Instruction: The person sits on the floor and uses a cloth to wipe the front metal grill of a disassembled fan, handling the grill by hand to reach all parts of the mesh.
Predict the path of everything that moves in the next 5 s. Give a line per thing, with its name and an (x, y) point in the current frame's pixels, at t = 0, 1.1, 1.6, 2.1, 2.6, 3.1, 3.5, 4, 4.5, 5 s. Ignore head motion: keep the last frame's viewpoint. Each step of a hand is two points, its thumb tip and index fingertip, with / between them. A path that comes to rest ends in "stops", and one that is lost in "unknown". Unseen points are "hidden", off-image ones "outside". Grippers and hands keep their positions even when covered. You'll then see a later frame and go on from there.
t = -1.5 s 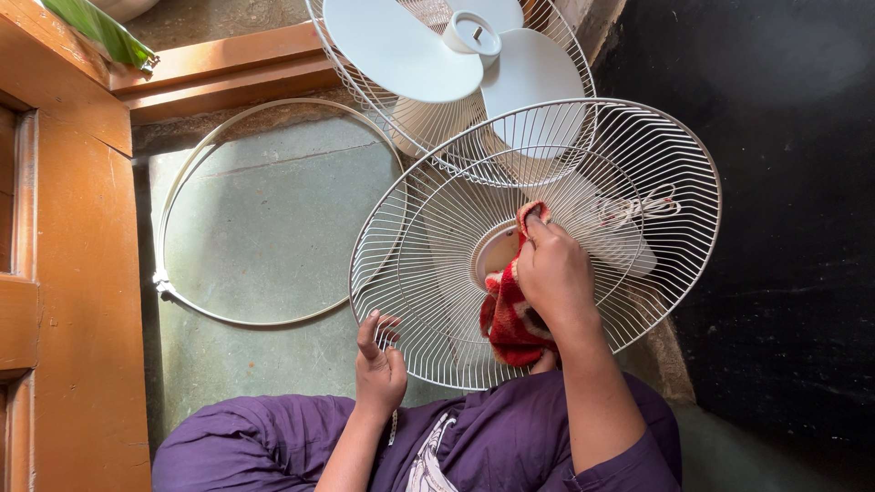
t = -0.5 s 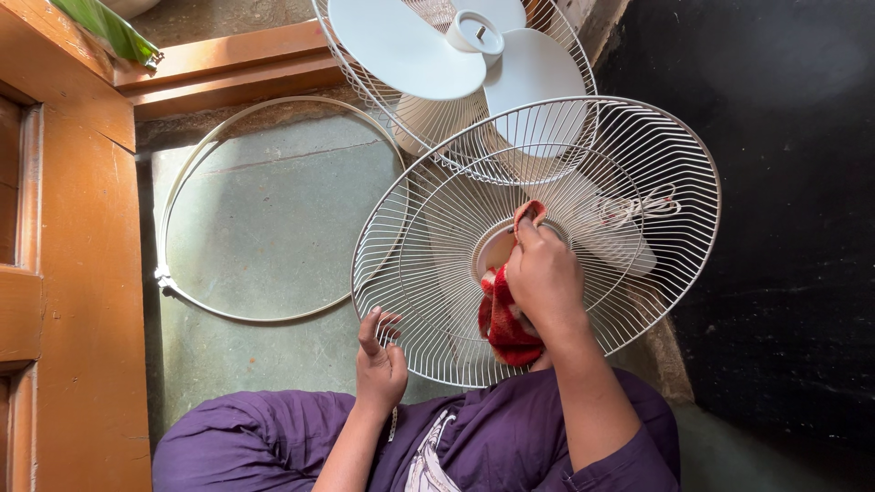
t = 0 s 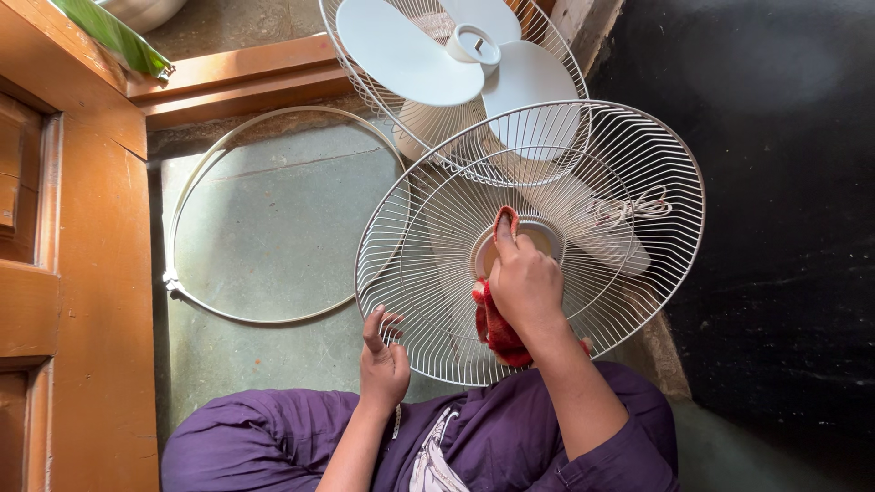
white wire front fan grill: (525, 246) (515, 242) (517, 242) (522, 232) (597, 268) (528, 340) (538, 355) (376, 255) (404, 287) (372, 309)
red patterned cloth: (498, 317) (507, 321) (540, 338) (462, 356) (474, 343) outside outside (662, 480) (580, 363) (593, 344)
left hand: (392, 346)/(380, 308) (397, 353)/(386, 311) (403, 349)/(377, 316) (408, 350)/(389, 309) (435, 415)/(418, 354) (399, 341)/(430, 339) (330, 370)/(389, 352) (163, 468)/(224, 440) (227, 403)/(255, 433) (207, 436)/(236, 468)
right hand: (504, 256)/(504, 220) (544, 270)/(544, 251) (493, 311)/(499, 313) (414, 335)/(431, 292) (432, 333)/(482, 279) outside/(523, 479) outside (846, 356)/outside (630, 259)/(622, 240) (660, 272)/(651, 263)

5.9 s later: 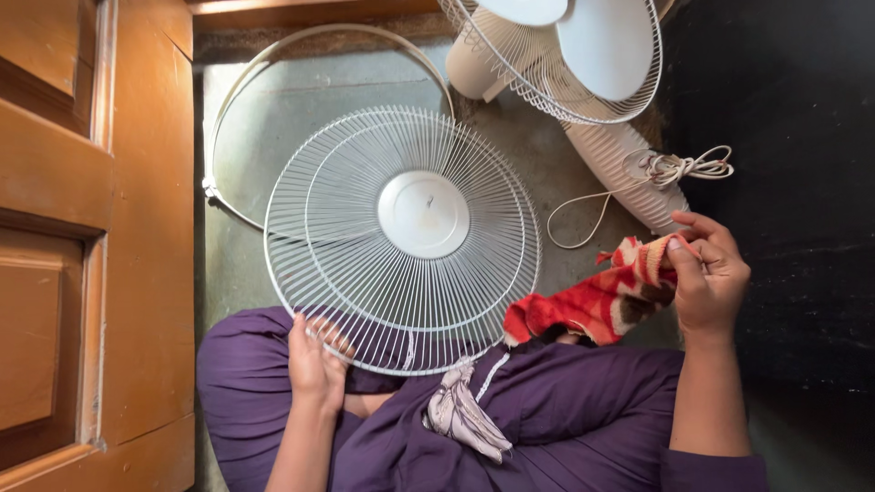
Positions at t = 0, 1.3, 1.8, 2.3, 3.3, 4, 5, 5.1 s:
white wire front fan grill: (412, 230) (415, 200) stops
red patterned cloth: (602, 298) (520, 314) (541, 297) (531, 283) (530, 285) (546, 298) (549, 278) (523, 307)
left hand: (300, 313)/(318, 329) (413, 401)/(412, 383) (386, 303)/(390, 278) (410, 277)/(395, 229) (406, 264)/(390, 223) (406, 274)/(389, 227) (448, 331)/(423, 323) (446, 357)/(421, 345)
right hand: (673, 244)/(665, 253) (523, 244)/(537, 248) (466, 248)/(464, 237) (434, 228)/(436, 222) (448, 219)/(450, 216) (479, 243)/(482, 244) (518, 280)/(519, 272) (520, 285)/(522, 272)

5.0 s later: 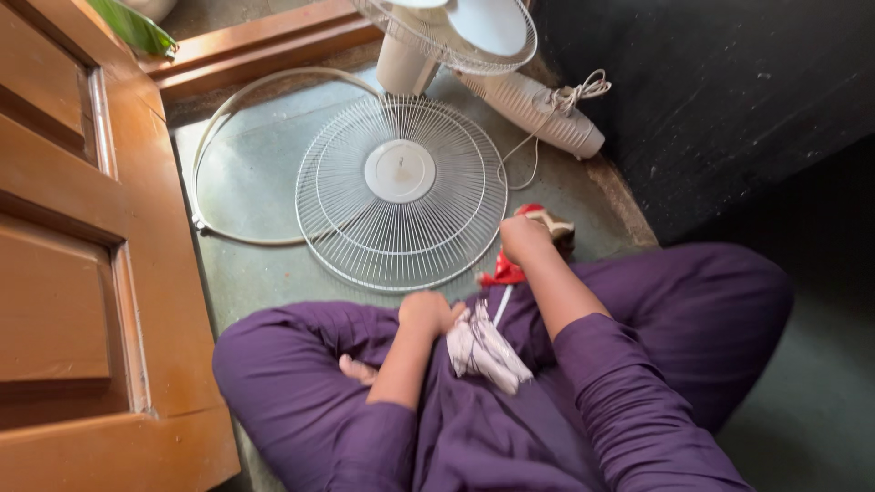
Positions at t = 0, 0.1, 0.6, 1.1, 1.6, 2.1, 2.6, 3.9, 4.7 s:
white wire front fan grill: (401, 184) (401, 184) (401, 184) (401, 184) (401, 184) (401, 184) (401, 184) (392, 204) (404, 215)
red patterned cloth: (536, 241) (523, 272) (522, 287) (535, 278) stops
left hand: (466, 308)/(440, 312) (471, 332)/(444, 333) (470, 360)/(451, 362) (433, 416)/(414, 397) (371, 351)/(388, 355) (380, 375)/(392, 374) (384, 422)/(370, 422) (347, 252)/(293, 252) (344, 235)/(300, 227)
right hand: (512, 243)/(510, 238) (515, 245)/(513, 235) (511, 275)/(503, 257) (485, 275)/(473, 260) (519, 285)/(508, 266) (525, 303)/(516, 285) (539, 319)/(526, 298) (473, 245)/(463, 213) (460, 277)/(463, 262)

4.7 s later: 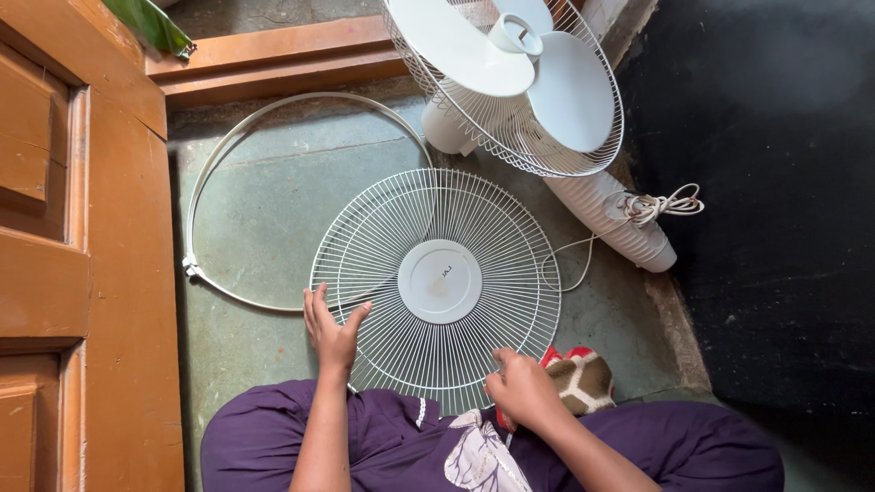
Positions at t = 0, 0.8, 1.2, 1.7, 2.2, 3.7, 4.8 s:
red patterned cloth: (574, 383) (574, 383) (574, 383) (574, 383) (574, 383) (574, 383) (560, 361)
left hand: (368, 304)/(320, 282) (367, 309)/(318, 293) (397, 318)/(346, 284) (448, 393)/(421, 305) (437, 340)/(393, 289) (436, 339)/(394, 298) (463, 321)/(433, 286)
right hand: (494, 379)/(498, 355) (512, 324)/(534, 312) (502, 348)/(525, 344) (496, 355)/(517, 348) (472, 391)/(474, 369) (490, 349)/(494, 331) (493, 298)/(490, 289)

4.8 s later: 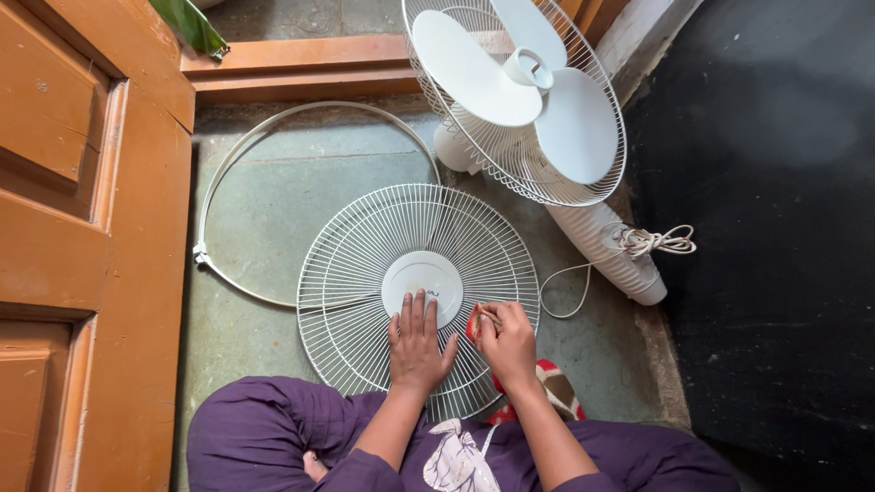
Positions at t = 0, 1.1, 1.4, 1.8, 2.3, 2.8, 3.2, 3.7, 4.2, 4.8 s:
red patterned cloth: (547, 387) (533, 374) (535, 370) (539, 371) (541, 378) (542, 380) (542, 379) (549, 390) (558, 397) (565, 400)
left hand: (455, 336)/(429, 299) (451, 340)/(447, 305) (454, 343)/(459, 311) (456, 351)/(461, 312) (457, 353)/(458, 313) (459, 352)/(460, 313) (459, 352)/(460, 311) (466, 358)/(464, 308) stops
right hand: (487, 317)/(484, 307) (475, 312)/(473, 298) (471, 310)/(470, 296) (476, 316)/(471, 296) (474, 324)/(473, 298) (476, 333)/(480, 301) (476, 331)/(476, 299) (497, 345)/(503, 309) (512, 346)/(520, 315) (530, 347)/(538, 320)

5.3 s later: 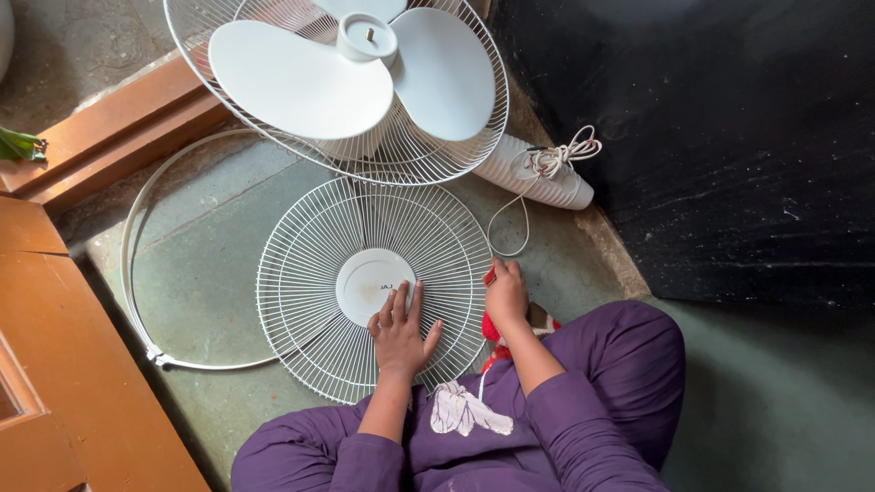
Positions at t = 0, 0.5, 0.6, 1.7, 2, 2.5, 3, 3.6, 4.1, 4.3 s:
red patterned cloth: (514, 325) (510, 322) (509, 322) (523, 314) (518, 307) (506, 301) stops
right hand: (497, 278)/(492, 258) (493, 267)/(492, 257) (494, 268)/(490, 256) (457, 283)/(462, 255) (443, 287)/(433, 262) (424, 289)/(414, 263) (438, 281)/(424, 256) (426, 297)/(417, 264) (444, 293)/(432, 259) (436, 289)/(428, 259)

